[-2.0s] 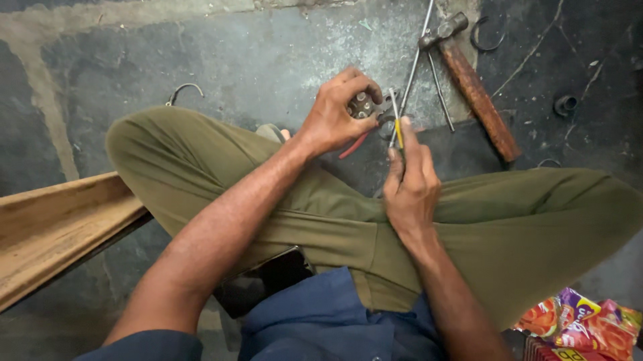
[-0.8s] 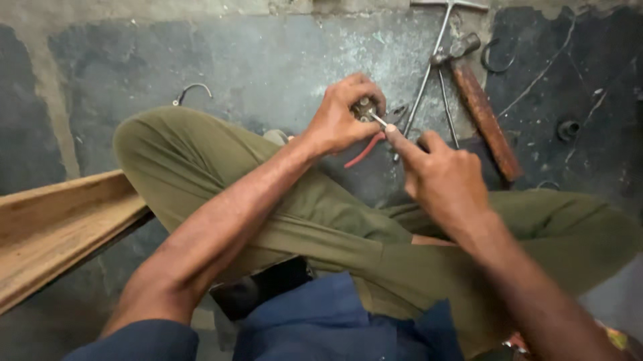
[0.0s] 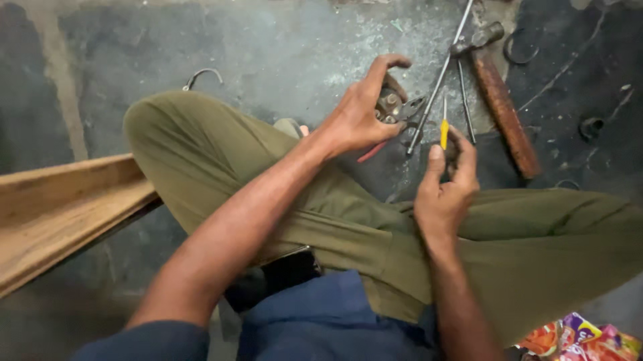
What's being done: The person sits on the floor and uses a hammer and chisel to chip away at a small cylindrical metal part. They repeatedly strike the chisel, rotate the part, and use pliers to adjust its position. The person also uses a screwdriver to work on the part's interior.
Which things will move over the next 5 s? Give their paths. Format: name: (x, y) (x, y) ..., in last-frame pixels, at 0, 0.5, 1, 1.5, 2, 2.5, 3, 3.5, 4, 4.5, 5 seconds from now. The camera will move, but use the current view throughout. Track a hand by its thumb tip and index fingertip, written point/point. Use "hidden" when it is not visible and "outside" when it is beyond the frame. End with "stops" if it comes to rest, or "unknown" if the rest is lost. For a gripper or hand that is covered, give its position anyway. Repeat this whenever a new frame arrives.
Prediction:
dark cylindrical metal part: (388, 105) (395, 126) (400, 126) (403, 129) (417, 134) (419, 132) (412, 145) (389, 126) (353, 142) (353, 114) (357, 116)
yellow and green screwdriver: (444, 136) (429, 160) (417, 165) (437, 145) (448, 142) (439, 145) (437, 169) (421, 155) (401, 172) (391, 180) (372, 163)
left hand: (401, 125)/(403, 63) (397, 145)/(404, 108) (397, 141)/(406, 109) (401, 144)/(411, 112) (410, 143)/(422, 117) (414, 146)/(425, 117) (412, 156)/(432, 140) (405, 148)/(404, 112) (354, 115)/(358, 120) (348, 74)/(359, 92) (354, 84)/(365, 97)
right hand: (436, 149)/(452, 128) (428, 181)/(435, 155) (419, 200)/(416, 164) (445, 161)/(425, 145) (435, 154)/(429, 139) (433, 154)/(422, 142) (448, 189)/(431, 157) (421, 183)/(420, 147) (398, 191)/(407, 160) (387, 198)/(397, 162) (376, 180)/(375, 148)

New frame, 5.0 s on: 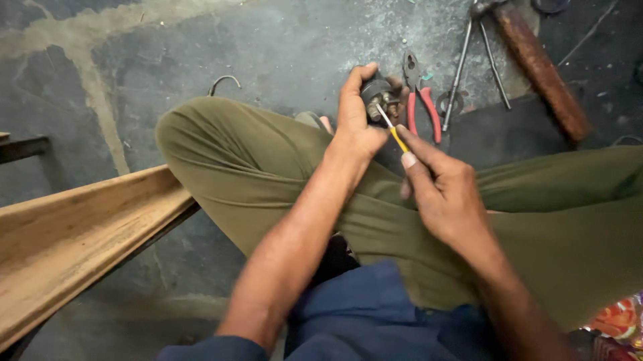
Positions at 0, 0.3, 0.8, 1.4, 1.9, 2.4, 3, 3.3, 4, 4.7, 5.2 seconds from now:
dark cylindrical metal part: (378, 98) (370, 86) (371, 87) (370, 79) (361, 81) (362, 81) (371, 92) stops
yellow and green screwdriver: (400, 141) (392, 132) (388, 132) (393, 129) (397, 117) (397, 117) (403, 122) (401, 123) (409, 126) (403, 122) (405, 127)
left hand: (371, 65)/(385, 77) (358, 50)/(374, 64) (355, 54)/(378, 64) (363, 51)/(381, 65) (363, 56)/(368, 63) (366, 56)/(373, 67) (383, 73)/(386, 84) (383, 74)/(387, 86) (385, 73)/(390, 86) (383, 69)/(385, 82) (382, 69)/(381, 83)
right hand: (406, 158)/(401, 125) (401, 148)/(391, 120) (398, 147)/(389, 121) (406, 137)/(390, 115) (408, 120)/(394, 104) (402, 138)/(394, 110) (406, 129)/(392, 110) (407, 129)/(395, 113) (427, 143)/(392, 108) (411, 132)/(404, 112) (403, 152)/(405, 108)

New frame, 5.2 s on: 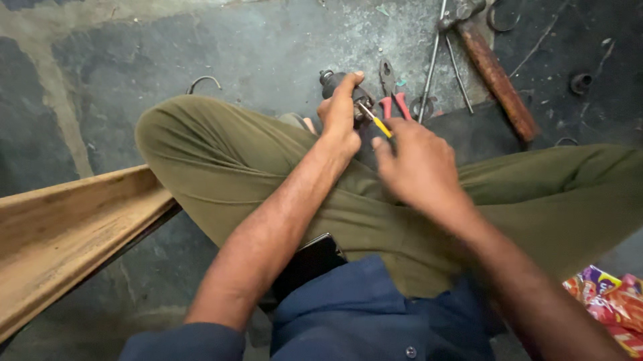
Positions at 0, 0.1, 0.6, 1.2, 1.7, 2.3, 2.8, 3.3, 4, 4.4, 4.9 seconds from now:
dark cylindrical metal part: (346, 95) (346, 94) (346, 88) (344, 91) (345, 81) (346, 77) (339, 73) (336, 75) stops
yellow and green screwdriver: (383, 128) (383, 127) (388, 125) (379, 115) (385, 117) (379, 104) (381, 109) (376, 101) stops
left hand: (358, 76)/(357, 89) (358, 75)/(357, 89) (359, 71)/(357, 86) (357, 72)/(357, 86) (359, 64)/(359, 73) (359, 59)/(358, 71) (356, 54)/(354, 70) (353, 60)/(349, 78) (352, 61)/(348, 73) (352, 63)/(352, 81) (351, 58)/(351, 73)
right hand: (382, 151)/(382, 111) (387, 140)/(386, 118) (398, 144)/(383, 108) (380, 124)/(370, 104) (385, 130)/(382, 103) (385, 107)/(379, 113) (391, 125)/(382, 94) (377, 100)/(373, 83) (396, 112)/(379, 108) (381, 109)/(372, 96) (381, 110)/(373, 98)

